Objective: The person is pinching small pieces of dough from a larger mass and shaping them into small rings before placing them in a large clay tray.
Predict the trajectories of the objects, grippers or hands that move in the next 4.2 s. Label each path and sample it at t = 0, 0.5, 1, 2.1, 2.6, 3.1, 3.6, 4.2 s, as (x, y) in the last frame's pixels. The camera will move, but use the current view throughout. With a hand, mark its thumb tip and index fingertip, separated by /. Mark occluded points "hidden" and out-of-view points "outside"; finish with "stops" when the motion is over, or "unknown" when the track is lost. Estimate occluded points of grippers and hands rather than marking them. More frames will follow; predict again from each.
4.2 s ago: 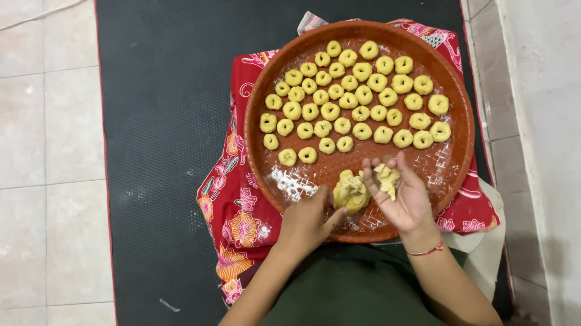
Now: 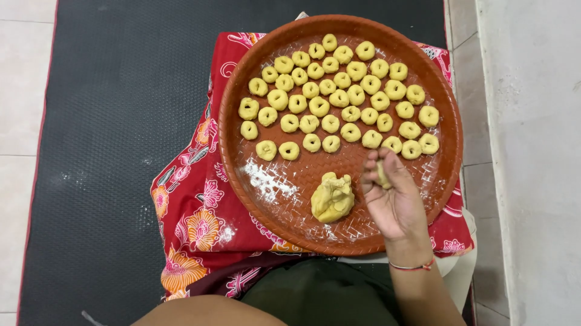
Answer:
small piece of yellow dough: (383, 174) (389, 192) (365, 210) (408, 224) (370, 209) (361, 205) (388, 205) (390, 183)
right hand: (392, 155)/(383, 152) (409, 155)/(395, 184) (367, 185)/(360, 199) (417, 192)/(410, 221) (366, 218)/(361, 184) (364, 208)/(360, 197) (387, 197)/(378, 203) (397, 184)/(383, 166)

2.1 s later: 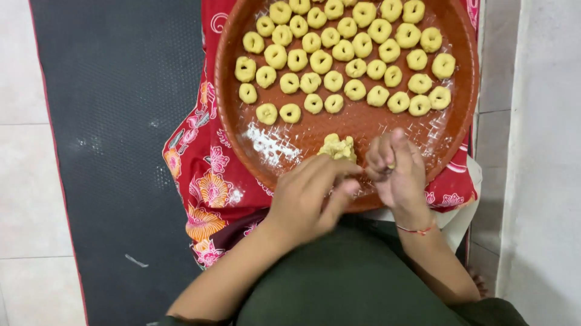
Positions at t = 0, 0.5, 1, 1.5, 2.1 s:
small piece of yellow dough: (389, 168) (348, 156) (339, 152) (371, 149) (373, 125)
left hand: (356, 188)/(356, 174) (338, 153)/(345, 155) (345, 156)/(345, 158) (332, 150)/(335, 169) (337, 160)/(326, 148)
right hand: (399, 134)/(391, 165) (346, 164)/(337, 130) (342, 155)/(337, 144) (369, 141)/(361, 147) (379, 126)/(367, 106)

